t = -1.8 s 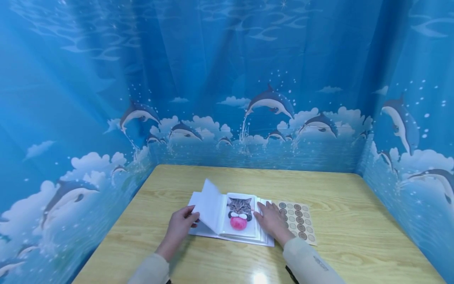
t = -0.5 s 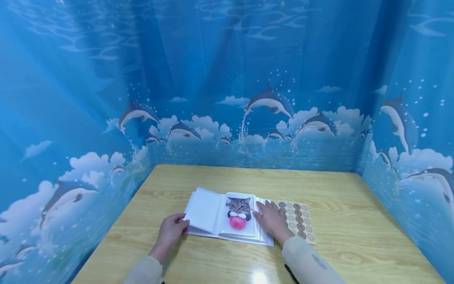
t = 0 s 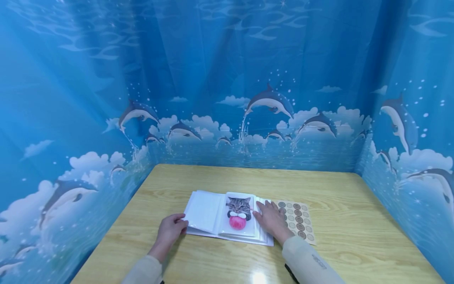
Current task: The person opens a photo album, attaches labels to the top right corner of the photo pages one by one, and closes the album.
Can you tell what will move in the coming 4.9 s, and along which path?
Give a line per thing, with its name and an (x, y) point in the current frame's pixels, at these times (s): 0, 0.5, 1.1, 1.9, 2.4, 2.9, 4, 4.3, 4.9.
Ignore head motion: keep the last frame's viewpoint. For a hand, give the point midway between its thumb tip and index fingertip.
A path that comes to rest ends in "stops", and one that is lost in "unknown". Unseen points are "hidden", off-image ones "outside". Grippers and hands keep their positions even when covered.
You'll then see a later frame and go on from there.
left hand: (184, 220) (184, 216) (194, 211) (223, 211) (241, 218) (244, 223) stops

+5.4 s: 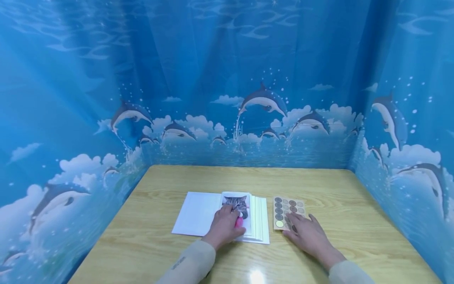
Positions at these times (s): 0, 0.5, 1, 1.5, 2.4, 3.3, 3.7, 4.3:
left hand: (241, 222) (252, 217) (267, 216) (270, 217) (276, 217) (276, 215) (275, 216) (275, 219)
right hand: (285, 223) (282, 220) (277, 218) (276, 220) (278, 211) stops

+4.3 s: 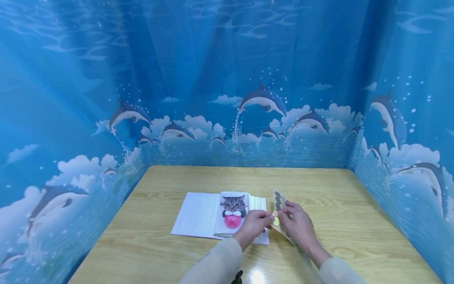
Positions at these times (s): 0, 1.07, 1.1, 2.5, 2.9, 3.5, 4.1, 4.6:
round brown sticker: (279, 213) (289, 205) (289, 205) (279, 204) (271, 202) (247, 196) (244, 198) (244, 199)
left hand: (274, 219) (271, 220) (272, 220) (240, 212) (241, 221) stops
right hand: (279, 213) (288, 206) (288, 206) (280, 204) (271, 201) (248, 195) (244, 199) (244, 202)

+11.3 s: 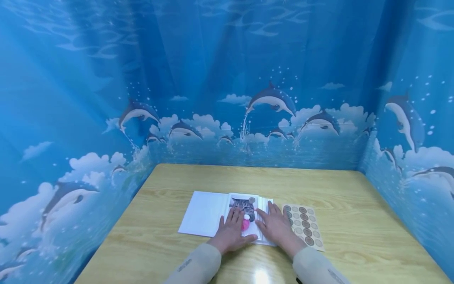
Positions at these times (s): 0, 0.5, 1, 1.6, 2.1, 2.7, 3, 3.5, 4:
left hand: (249, 224) (250, 223) (250, 223) (242, 213) (224, 209) (203, 210) (197, 213) (189, 218) (188, 213)

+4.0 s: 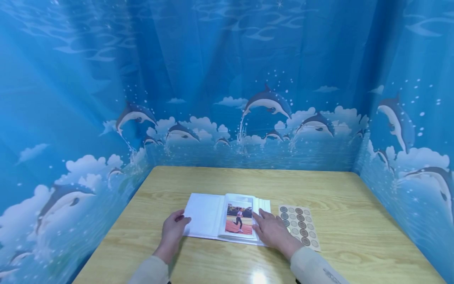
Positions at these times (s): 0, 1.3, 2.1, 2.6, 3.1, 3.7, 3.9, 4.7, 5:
sheet of round stickers: (299, 227) (299, 227) (298, 225) (297, 227) (296, 226) (298, 222) (297, 220) (290, 217) (286, 217)
left hand: (185, 215) (239, 223) (240, 226) unknown

